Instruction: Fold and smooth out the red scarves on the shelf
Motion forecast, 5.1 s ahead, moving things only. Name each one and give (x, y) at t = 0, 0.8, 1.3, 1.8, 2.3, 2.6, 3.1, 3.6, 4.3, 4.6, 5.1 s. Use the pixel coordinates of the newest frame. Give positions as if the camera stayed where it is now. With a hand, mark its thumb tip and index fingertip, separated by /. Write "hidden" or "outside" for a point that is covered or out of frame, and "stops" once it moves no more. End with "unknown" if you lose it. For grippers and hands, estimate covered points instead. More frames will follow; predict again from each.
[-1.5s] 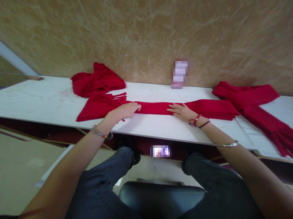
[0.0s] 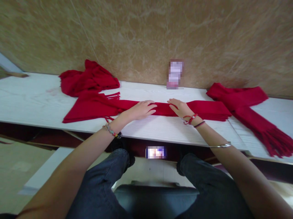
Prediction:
long folded red fringed scarf: (160, 109) (163, 109) (166, 110) (168, 110) (167, 110) (166, 110) (168, 110) (167, 110) (168, 109) (167, 110) (163, 110)
left hand: (155, 111)/(157, 107) (160, 110)/(164, 104) (160, 111)/(164, 107) (164, 115)/(167, 108) (164, 115)/(168, 109) (165, 115)/(168, 109) (163, 114)/(167, 107) (163, 114)/(165, 106) (164, 114)/(164, 105) (163, 115)/(164, 105) (157, 115)/(158, 105)
right hand: (168, 107)/(165, 103) (168, 111)/(169, 104) (197, 106)/(195, 102) (179, 109)/(177, 103) (173, 117)/(169, 110) (173, 119)/(167, 114) (175, 112)/(171, 109) (177, 115)/(174, 109) (176, 115)/(180, 106) (179, 112)/(181, 106) (179, 113)/(181, 108)

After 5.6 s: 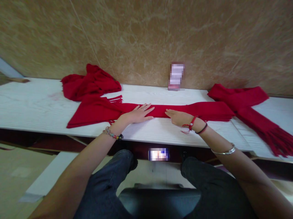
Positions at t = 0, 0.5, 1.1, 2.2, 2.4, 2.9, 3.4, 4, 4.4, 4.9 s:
long folded red fringed scarf: (159, 111) (160, 111) (161, 112) (190, 88) (203, 97) (203, 110) (186, 106) stops
left hand: (153, 118)/(154, 108) (151, 116)/(154, 112) (160, 107)/(161, 107) (197, 79)/(199, 80) (218, 81)/(218, 83) (201, 116)/(204, 102) (175, 105)/(183, 98) (177, 105)/(187, 101) (175, 105)/(186, 100) (171, 111)/(186, 105)
right hand: (170, 119)/(163, 116) (170, 116)/(165, 115) (169, 116)/(168, 118) (211, 86)/(204, 85) (232, 88)/(226, 86) (226, 108)/(216, 100) (207, 108)/(200, 102) (208, 109)/(199, 101) (204, 108)/(194, 102) (207, 110)/(195, 104)

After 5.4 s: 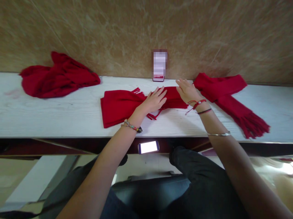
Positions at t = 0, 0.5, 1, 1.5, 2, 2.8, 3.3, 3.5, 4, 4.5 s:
left hand: (165, 99)/(167, 90) (167, 102)/(168, 93) (167, 103)/(166, 90) (169, 103)/(168, 89) (170, 102)/(169, 88) (172, 107)/(174, 93) (169, 106)/(174, 99) (167, 106)/(172, 99) stops
right hand: (176, 89)/(174, 83) (188, 94)/(186, 88) (185, 92)/(186, 86) (174, 98)/(172, 93) (174, 97)/(171, 90) (180, 98)/(177, 93) (179, 99)/(177, 93) (180, 97)/(178, 92) (179, 99)/(177, 94) (178, 97)/(176, 90)

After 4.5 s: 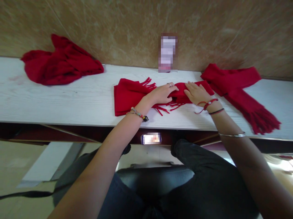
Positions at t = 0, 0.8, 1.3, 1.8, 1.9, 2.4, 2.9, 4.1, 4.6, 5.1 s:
long folded red fringed scarf: (179, 94) (180, 95) (180, 96) (180, 96) (180, 96) (180, 96) (172, 92) (165, 94) (152, 95) (149, 96)
left hand: (171, 97)/(178, 91) (167, 97)/(183, 90) (167, 97)/(184, 89) (167, 97)/(185, 89) (167, 97)/(184, 89) (167, 97)/(184, 89) (162, 93)/(167, 80) (122, 95)/(123, 78) (91, 82)/(83, 71) (97, 91)/(93, 84)
right hand: (185, 89)/(183, 82) (190, 90)/(188, 85) (196, 86)/(194, 79) (204, 89)/(200, 84) (208, 90)/(204, 87) (188, 90)/(184, 84) (193, 90)/(189, 85) (182, 90)/(181, 85) (185, 90)/(183, 85) (185, 93)/(181, 91)

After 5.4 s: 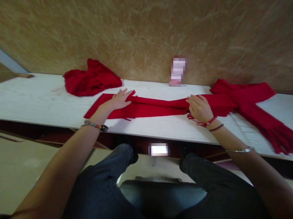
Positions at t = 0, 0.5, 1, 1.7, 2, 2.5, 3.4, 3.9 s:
long folded red fringed scarf: (161, 107) (162, 107) (162, 109) (164, 111) (165, 111) (164, 108) (169, 109) (163, 108)
left hand: (131, 102)/(131, 92) (141, 106)/(145, 100) (139, 104)/(143, 103) (139, 114)/(145, 111) (148, 119)/(150, 115) (146, 107)/(150, 106) (157, 115)/(168, 114) (182, 127)/(185, 116)
right hand: (189, 105)/(184, 102) (186, 108)/(181, 104) (189, 106)/(183, 104) (190, 108)/(184, 105) (188, 112)/(184, 111) (188, 111)/(183, 109) (190, 112)/(184, 113) (192, 110)/(188, 113)

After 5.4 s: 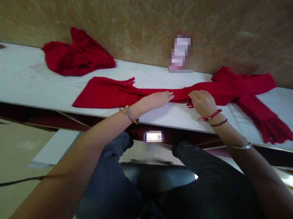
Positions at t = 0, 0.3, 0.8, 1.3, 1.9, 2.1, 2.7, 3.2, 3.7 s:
long folded red fringed scarf: (165, 94) (164, 94) (162, 96) (157, 97) (160, 97) (161, 98) (152, 99) (146, 98) (147, 98)
left hand: (166, 98)/(173, 98) (160, 100)/(174, 97) (142, 101)/(154, 97) (142, 100)/(151, 100) (142, 94)/(147, 95) (143, 101)/(152, 101) (119, 84)/(119, 78) (82, 71)/(77, 67) unknown
right hand: (191, 98)/(186, 97) (193, 98)/(185, 96) (193, 99)/(186, 96) (166, 104)/(161, 99) (185, 99)/(181, 98) (184, 102)/(180, 102) (154, 106)/(149, 95) (153, 108)/(148, 100) (154, 106)/(149, 100)

